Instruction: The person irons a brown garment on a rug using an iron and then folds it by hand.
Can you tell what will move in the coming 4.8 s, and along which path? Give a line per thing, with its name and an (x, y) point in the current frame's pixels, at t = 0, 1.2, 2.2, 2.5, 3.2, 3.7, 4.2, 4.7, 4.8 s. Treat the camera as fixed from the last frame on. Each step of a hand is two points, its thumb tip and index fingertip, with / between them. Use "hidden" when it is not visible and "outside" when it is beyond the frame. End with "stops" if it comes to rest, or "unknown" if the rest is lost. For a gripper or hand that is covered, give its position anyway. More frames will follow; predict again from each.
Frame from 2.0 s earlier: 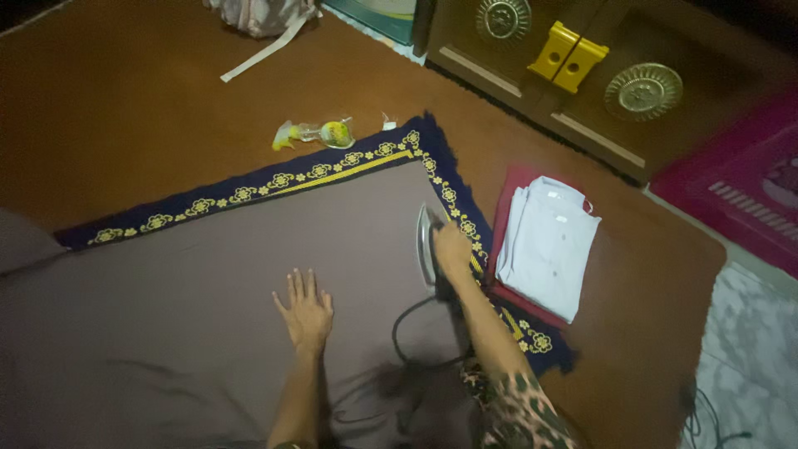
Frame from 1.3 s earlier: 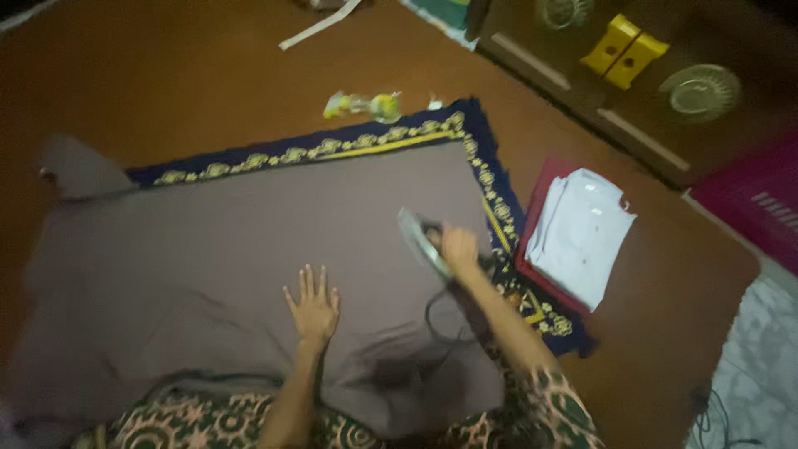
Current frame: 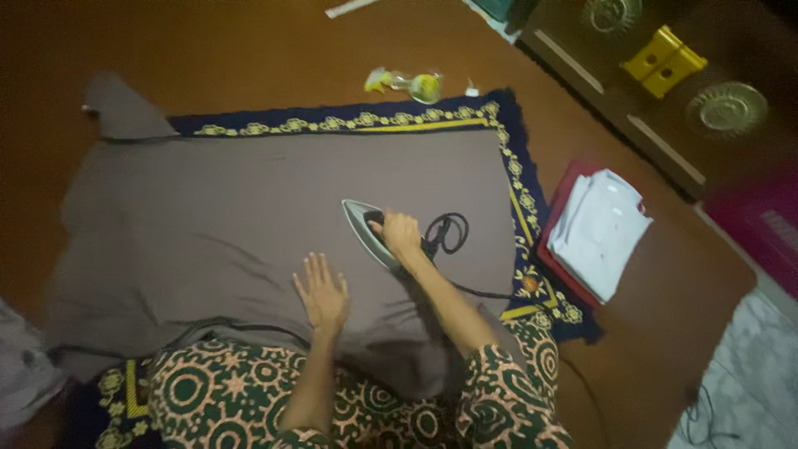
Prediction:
black and silver clothes iron: (377, 233) (373, 206) (274, 235) (277, 209) (218, 217) (162, 238) (224, 253) (296, 252) (259, 236)
left hand: (341, 277)/(319, 255) (261, 265)/(251, 249) (228, 265)/(219, 262) (221, 266)/(216, 265) (197, 277)/(178, 273) (191, 279)/(171, 276) (187, 276)/(171, 269) (195, 276)/(184, 274) (191, 272)/(169, 266)
right hand: (370, 224)/(389, 219) (365, 189)/(387, 190) (271, 234)/(288, 221) (264, 198)/(283, 193) (206, 206)/(227, 198) (151, 230)/(174, 213) (215, 246)/(239, 232) (292, 247)/(311, 234) (255, 232)/(275, 219)

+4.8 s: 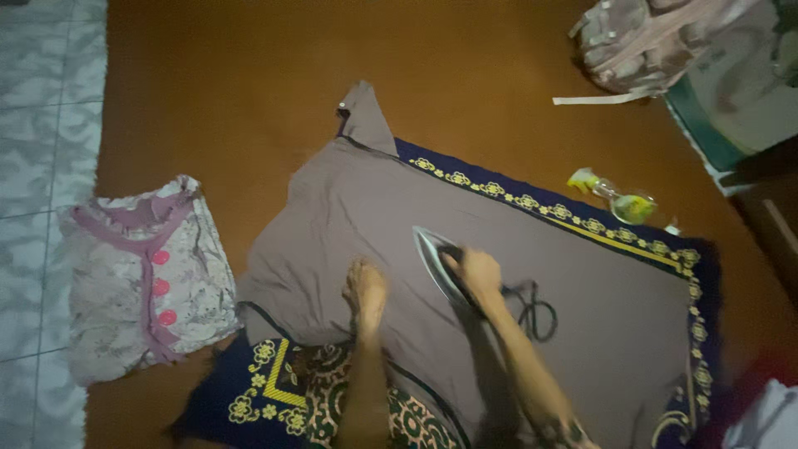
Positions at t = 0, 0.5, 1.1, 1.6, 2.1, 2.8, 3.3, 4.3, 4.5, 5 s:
black and silver clothes iron: (443, 263) (361, 213) (539, 339) (444, 254) (569, 291) (484, 235) (480, 268) (538, 259) (526, 247) (402, 192)
left hand: (377, 268)/(362, 255) (382, 272)/(363, 257) (385, 264)/(373, 254) (416, 260)/(405, 241) (416, 272)/(405, 248) (423, 280)/(414, 253) stops
right hand: (444, 258)/(461, 253) (359, 201)/(378, 197) (537, 327)/(555, 320) (445, 246)/(465, 243) (573, 273)/(589, 283) (483, 217)/(504, 223) (479, 257)/(497, 253) (539, 246)/(556, 239) (530, 236)/(548, 228) (404, 178)/(414, 169)

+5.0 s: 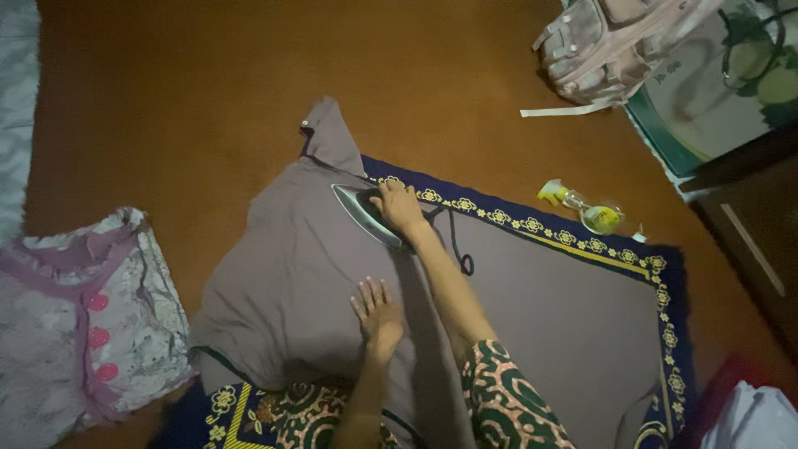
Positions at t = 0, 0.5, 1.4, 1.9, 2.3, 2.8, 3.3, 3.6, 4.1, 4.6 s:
black and silver clothes iron: (370, 215) (500, 252) (394, 223) (505, 258) (571, 292) (510, 268) (664, 333) (621, 364) (680, 324) (632, 371)
left hand: (394, 308)/(380, 280) (389, 309)/(380, 278) (395, 309)/(384, 279) (394, 308)/(387, 280) (452, 314)/(444, 284) (450, 317)/(442, 288) (450, 315)/(442, 286) (454, 312)/(447, 282) (450, 311)/(444, 281) (501, 326)/(498, 296)
right hand: (371, 200)/(381, 190) (511, 245)/(523, 229) (401, 215)/(407, 200) (514, 250)/(522, 233) (583, 284)/(594, 275) (522, 264)/(530, 253) (685, 316)/(701, 322) (636, 353)/(654, 360) (703, 302)/(719, 313) (648, 359)/(663, 368)

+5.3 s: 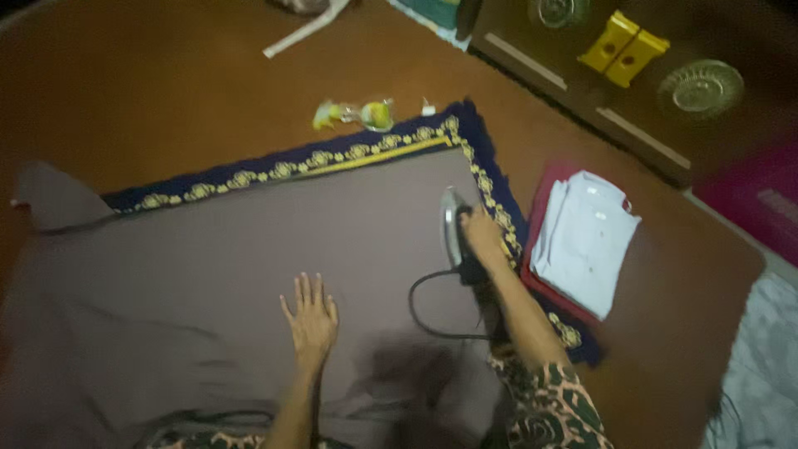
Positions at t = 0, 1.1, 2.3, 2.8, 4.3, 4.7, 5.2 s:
black and silver clothes iron: (460, 233) (414, 278) (384, 299) (415, 253) (514, 133) (508, 172) (506, 174)
left hand: (330, 298)/(315, 275) (291, 342)/(268, 325) (280, 352)/(256, 338) (341, 315)/(331, 290) (333, 319)/(326, 300) stops
right hand: (462, 214)/(477, 210) (411, 270)/(427, 257) (387, 298)/(396, 279) (413, 236)/(432, 228) (511, 148)/(526, 145) (504, 191)/(525, 182) (455, 258)/(456, 253)

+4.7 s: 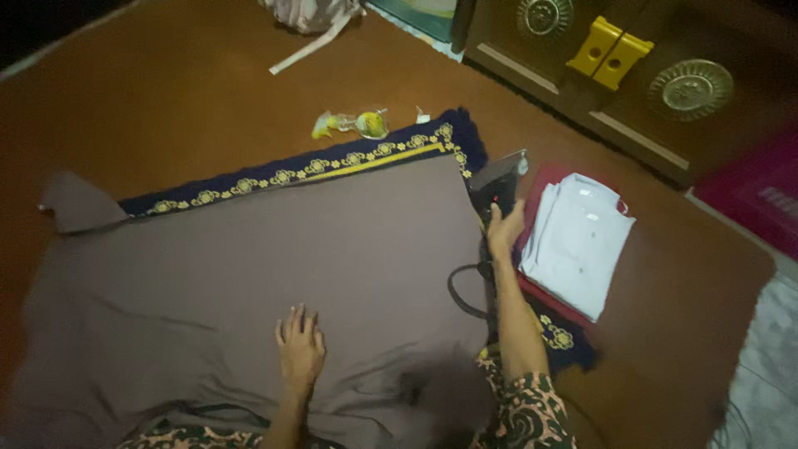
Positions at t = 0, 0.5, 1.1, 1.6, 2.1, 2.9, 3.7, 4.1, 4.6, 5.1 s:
grey-brown garment: (256, 306) (256, 306) (254, 309) (259, 306) (258, 302) (258, 312) (258, 312) (243, 314) (235, 310) (248, 313)
left hand: (317, 329)/(312, 311) (319, 331)/(313, 312) (319, 328)/(314, 312) (315, 317)/(308, 299) (317, 316)/(309, 297) (318, 327)/(310, 306) (325, 353)/(323, 334) stops
right hand: (493, 205)/(514, 195) (442, 272)/(444, 266) (462, 265)/(462, 256) (481, 266)/(486, 266) (489, 265)/(496, 266) (414, 320)/(414, 289) (432, 326)/(444, 293) (467, 316)/(480, 318) (480, 310)/(487, 308) (487, 299)/(502, 308)

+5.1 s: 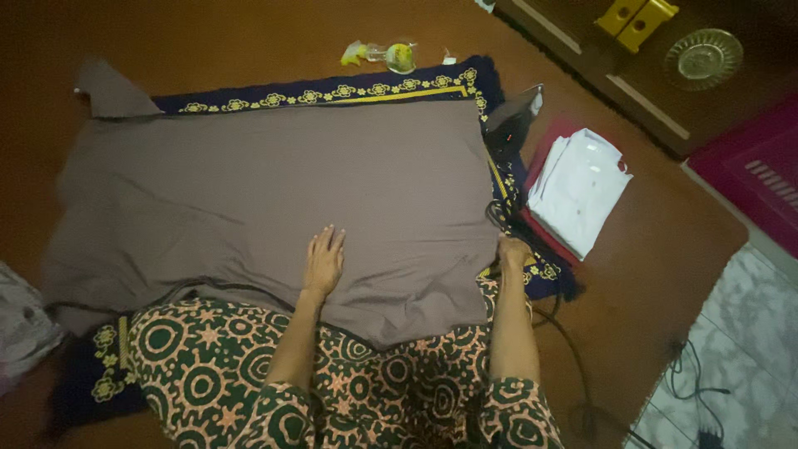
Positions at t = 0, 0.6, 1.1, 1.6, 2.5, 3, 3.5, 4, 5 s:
black and silver clothes iron: (512, 122) (512, 122) (512, 122) (522, 132) (393, 208) (475, 186) (411, 176) (460, 180) (395, 209)
left hand: (342, 251)/(341, 232) (352, 234)/(347, 211) (384, 240)/(383, 213) (358, 218)/(344, 195) (332, 225)/(312, 206) (332, 228)/(314, 206) (330, 230)/(308, 211) (327, 231)/(305, 211) (317, 238)/(297, 220)
right hand: (496, 227)/(508, 239) (497, 228)/(512, 243) (494, 241)/(503, 246) (509, 159)/(534, 159) (402, 205)/(415, 198) (482, 166)/(499, 167) (417, 167)/(432, 166) (464, 163)/(479, 167) (395, 199)/(414, 194)

